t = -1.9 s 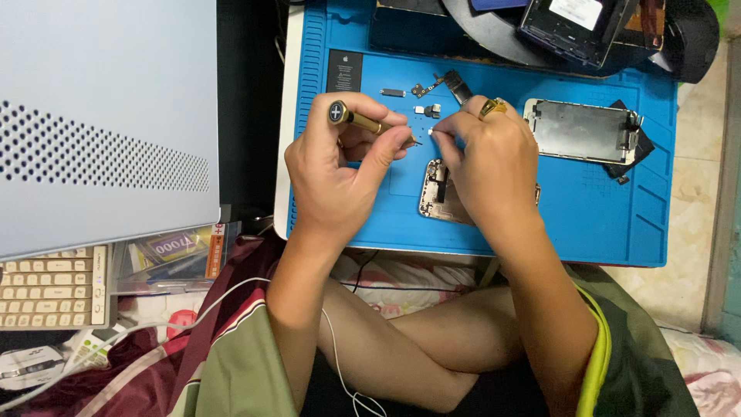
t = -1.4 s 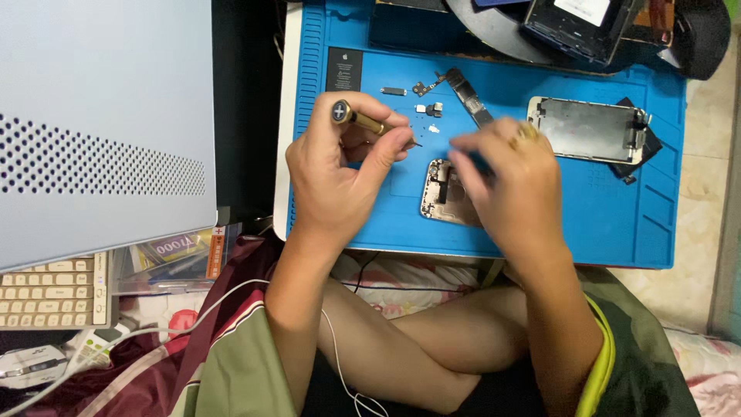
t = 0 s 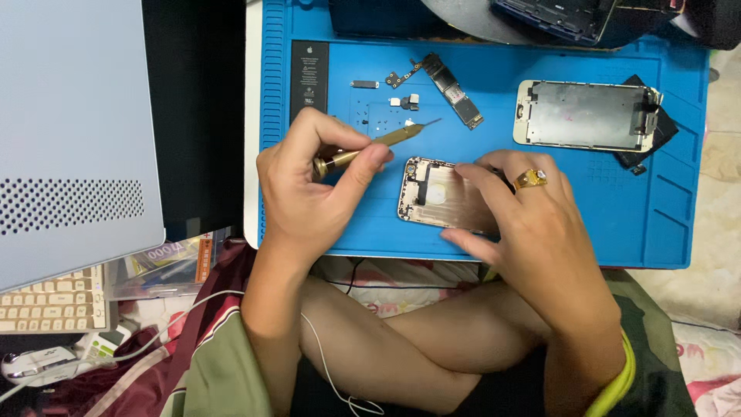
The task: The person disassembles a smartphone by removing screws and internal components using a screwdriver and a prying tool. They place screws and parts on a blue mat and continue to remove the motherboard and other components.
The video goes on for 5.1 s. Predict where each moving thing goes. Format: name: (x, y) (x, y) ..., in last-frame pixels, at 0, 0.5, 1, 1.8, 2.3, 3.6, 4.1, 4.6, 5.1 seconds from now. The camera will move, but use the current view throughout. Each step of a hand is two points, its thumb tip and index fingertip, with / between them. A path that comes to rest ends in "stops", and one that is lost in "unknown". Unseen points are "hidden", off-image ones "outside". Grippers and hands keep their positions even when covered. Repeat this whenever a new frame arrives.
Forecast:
gold precision screwdriver: (370, 147) (403, 155) (438, 169) (441, 168) (442, 168) (440, 174) (441, 175) (448, 171) (448, 167)
rose-gold phone rear housing: (461, 198) (476, 181) (477, 191) stops
black flex cable: (423, 185) (467, 156) (456, 165) (455, 167) (455, 167) hidden hidden hidden hidden
left hand: (381, 145)/(363, 146) (392, 163)/(387, 157) (430, 182)/(431, 173) (432, 182)/(430, 176) (432, 180)/(432, 172) (443, 186)/(435, 172) (446, 185)/(444, 158) (449, 179)/(449, 156) (449, 182)/(448, 164)
right hand: (449, 236)/(462, 171) (457, 214)/(502, 135) (455, 217)/(488, 154) (455, 215)/(487, 149) (458, 217)/(486, 150) (458, 224)/(483, 151) stops

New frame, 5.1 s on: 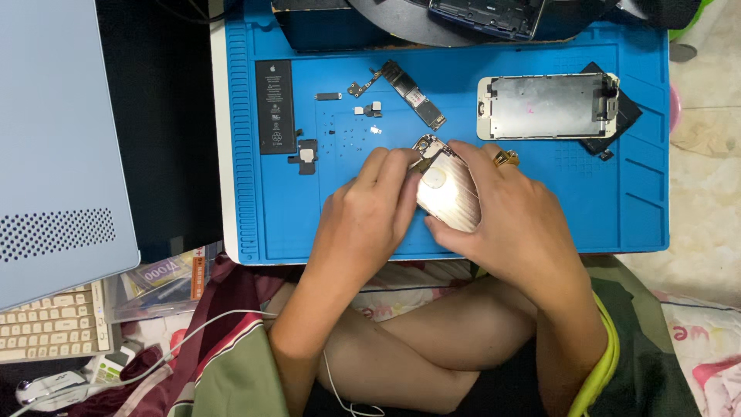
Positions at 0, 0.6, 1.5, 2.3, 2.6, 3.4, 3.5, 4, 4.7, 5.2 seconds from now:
gold precision screwdriver: (415, 167) (411, 168) hidden hidden hidden (384, 176) (401, 182) (421, 184) (425, 181) (428, 181)
left hand: (416, 181)/(414, 164) (407, 181)/(412, 166) (352, 195)/(370, 143) (342, 195)/(363, 144) (351, 196)/(370, 144) (386, 188)/(373, 180) (404, 193)/(389, 186) (420, 194)/(411, 187) (423, 193)/(412, 189) (433, 192)/(415, 188)

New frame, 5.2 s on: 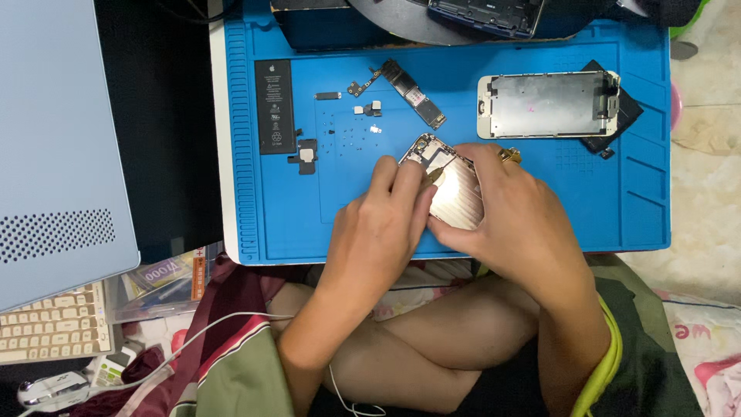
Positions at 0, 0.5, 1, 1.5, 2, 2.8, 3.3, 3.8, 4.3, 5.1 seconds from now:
gold precision screwdriver: (427, 181) (422, 186) (426, 181) (423, 185) (424, 183) (428, 180) (422, 183) (424, 182) (374, 172) (365, 167)
black flex cable: hidden hidden hidden hidden hidden hidden (427, 161) (427, 163) (417, 176) (421, 184)
left hand: (433, 192)/(415, 188) (431, 193)/(414, 175) (430, 187)/(421, 171) (431, 192)/(421, 163) (434, 190)/(416, 180) (432, 191)/(413, 195) (426, 192)/(414, 189) (429, 191)/(414, 189) (378, 183)/(376, 164) (361, 202)/(382, 145)
right hand: (431, 218)/(456, 157) (441, 219)/(454, 158) (436, 217)/(454, 156) (439, 216)/(454, 158) (437, 217)/(454, 157) (434, 217)/(455, 156) (430, 220)/(455, 156) (431, 221)/(454, 155) (430, 236)/(448, 162) (450, 239)/(450, 158)

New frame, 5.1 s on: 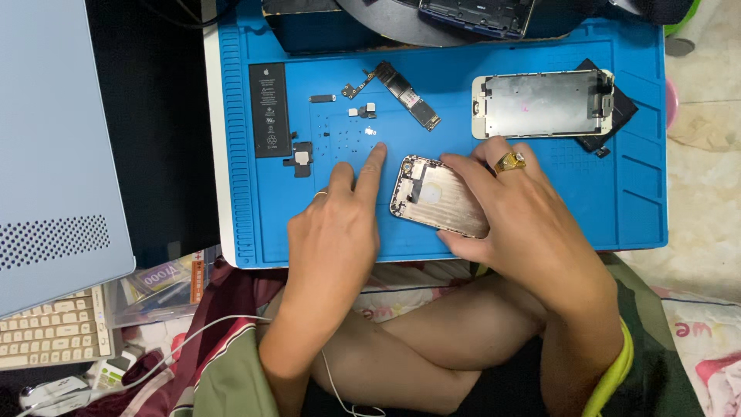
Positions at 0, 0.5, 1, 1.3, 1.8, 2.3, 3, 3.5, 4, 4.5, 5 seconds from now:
gold precision screwdriver: (360, 170) (354, 167) (365, 190) (360, 190) (354, 185) (353, 184) (353, 180) (353, 180) (353, 182) (341, 184) (331, 189)
black flex cable: (417, 185) (406, 190) (404, 190) (404, 190) (405, 188) (403, 187) (490, 114) (447, 104) (403, 127) (399, 133) (399, 133)
left hand: (357, 205)/(377, 148) (353, 178)/(356, 161) (382, 188)/(380, 184) (380, 186)/(373, 185) (369, 181)/(366, 175) (371, 181)/(366, 173) (367, 173)/(366, 168) (366, 173)/(365, 168) (366, 174)/(365, 169) (352, 178)/(348, 181) (352, 176)/(330, 192)
right hand: (447, 240)/(445, 159) (443, 240)/(431, 164) (425, 218)/(435, 165) (404, 225)/(421, 185) (403, 203)/(410, 197) (408, 198)/(417, 199) (513, 109)/(509, 120) (471, 103)/(469, 112) (422, 130)/(422, 129) (439, 133)/(442, 129) (462, 183)/(461, 159)

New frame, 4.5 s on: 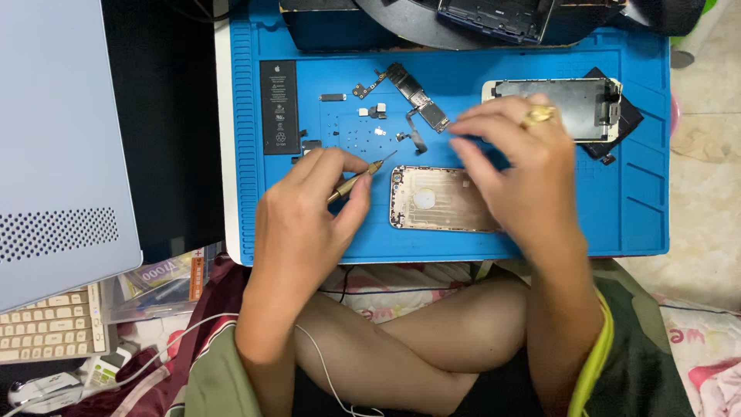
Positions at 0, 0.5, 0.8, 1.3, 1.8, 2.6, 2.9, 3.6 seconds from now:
gold precision screwdriver: (352, 183) (342, 188) (338, 183) (354, 191) (345, 162) (413, 153) (416, 153) (436, 162)
rose-gold phone rear housing: (454, 198) (454, 198) (454, 198) (452, 200) (431, 209) stops
left hand: (363, 177)/(359, 180) (363, 175)/(341, 190) (359, 174)/(337, 189) (387, 181)/(369, 188) (365, 160)/(371, 160) (425, 176)/(406, 124) (427, 175)/(414, 125) (431, 173)/(448, 136)
right hand: (450, 135)/(454, 131) (470, 185)/(469, 161) (463, 172)/(467, 166) (457, 171)/(458, 171) (434, 174)/(442, 179) (436, 182)/(442, 181) (437, 182)/(440, 179) (442, 184)/(444, 178)

